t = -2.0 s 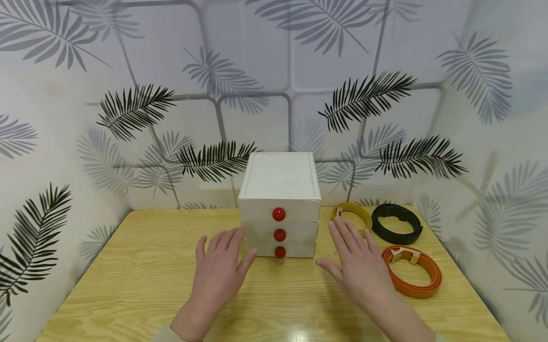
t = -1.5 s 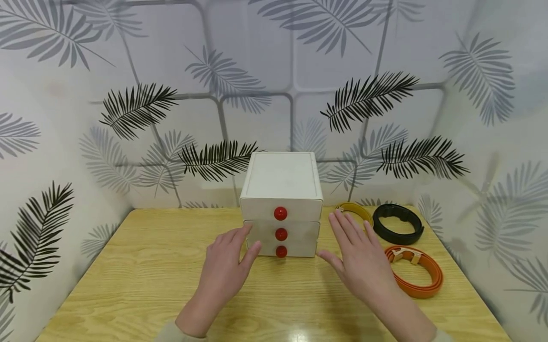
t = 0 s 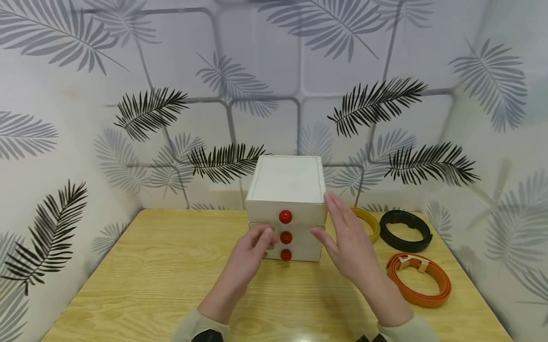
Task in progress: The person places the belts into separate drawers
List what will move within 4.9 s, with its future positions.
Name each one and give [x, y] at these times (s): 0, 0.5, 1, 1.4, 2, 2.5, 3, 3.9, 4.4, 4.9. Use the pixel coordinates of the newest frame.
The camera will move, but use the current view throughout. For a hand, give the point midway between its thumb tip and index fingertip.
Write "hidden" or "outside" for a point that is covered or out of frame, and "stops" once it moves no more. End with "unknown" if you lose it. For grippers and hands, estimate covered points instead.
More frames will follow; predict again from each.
white drawer with red knob: [286, 212] [286, 212] [286, 212] [286, 213] [286, 213] [286, 212] [286, 213] [286, 215] [285, 218] [286, 223]
left hand: [276, 225] [282, 223] [287, 218] [289, 215] [291, 213] [291, 216] [285, 221] [291, 217] [291, 222] [290, 231]

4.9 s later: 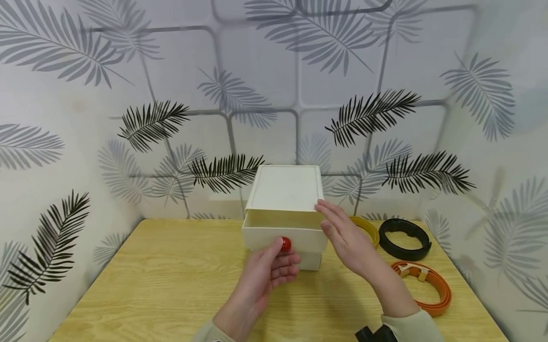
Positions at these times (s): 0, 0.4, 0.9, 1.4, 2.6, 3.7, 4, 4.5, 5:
white drawer with red knob: [285, 231] [284, 235] [284, 238] [284, 243] [285, 248] stops
left hand: [289, 238] [288, 245] [289, 253] [289, 260] [291, 272] [272, 286] [252, 280] [222, 240] [228, 213]

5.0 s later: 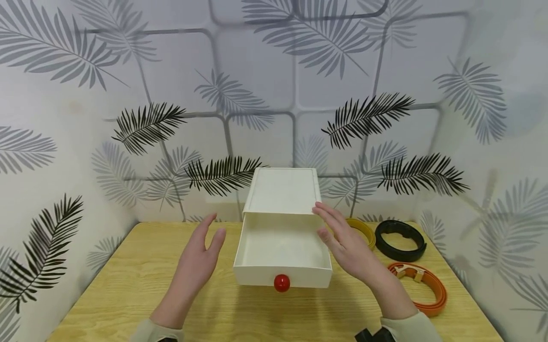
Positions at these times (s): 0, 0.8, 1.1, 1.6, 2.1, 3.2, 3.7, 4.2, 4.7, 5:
left hand: [226, 216] [246, 188] [255, 187] [264, 188] stops
right hand: [313, 215] [314, 215] [315, 215] [315, 215] [318, 215] [355, 229] [377, 236] [398, 244] [410, 249] [415, 252]

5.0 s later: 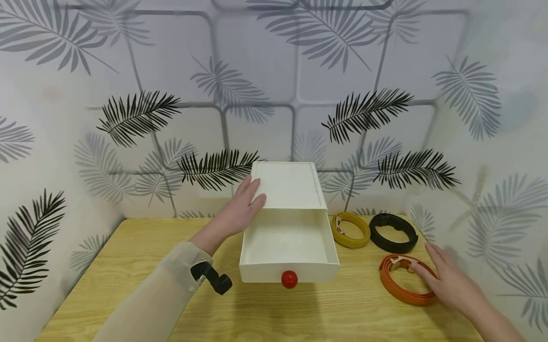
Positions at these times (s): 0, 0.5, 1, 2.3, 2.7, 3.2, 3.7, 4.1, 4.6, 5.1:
coiled orange belt: [409, 279] [409, 279] [409, 279] [409, 279] [409, 279] [409, 280] [408, 280] [407, 274] [397, 266] [391, 256]
right hand: [408, 244] [412, 249] [413, 256] [408, 259] [409, 259] [411, 259] [411, 259] [408, 254] [397, 245] [393, 233]

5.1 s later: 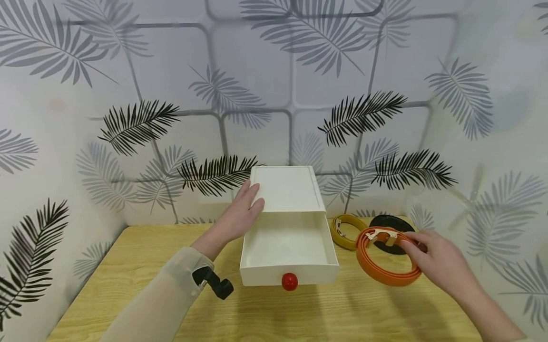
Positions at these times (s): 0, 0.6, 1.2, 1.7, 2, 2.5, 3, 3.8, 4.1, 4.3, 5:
coiled orange belt: [390, 256] [382, 244] [359, 237] [337, 236] [325, 237] [308, 235] [300, 237] [295, 239] stops
right hand: [392, 234] [382, 221] [360, 213] [340, 213] [330, 213] [316, 212] [311, 213] [307, 216] [306, 218] stops

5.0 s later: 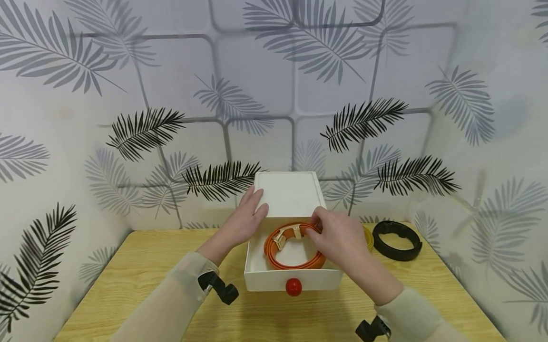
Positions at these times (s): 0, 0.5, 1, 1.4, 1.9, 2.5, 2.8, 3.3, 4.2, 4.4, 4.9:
right hand: [308, 225] [307, 228] [309, 226] [311, 226] [315, 224] [319, 233] [323, 241] [322, 245] [316, 261] [314, 265] [309, 274]

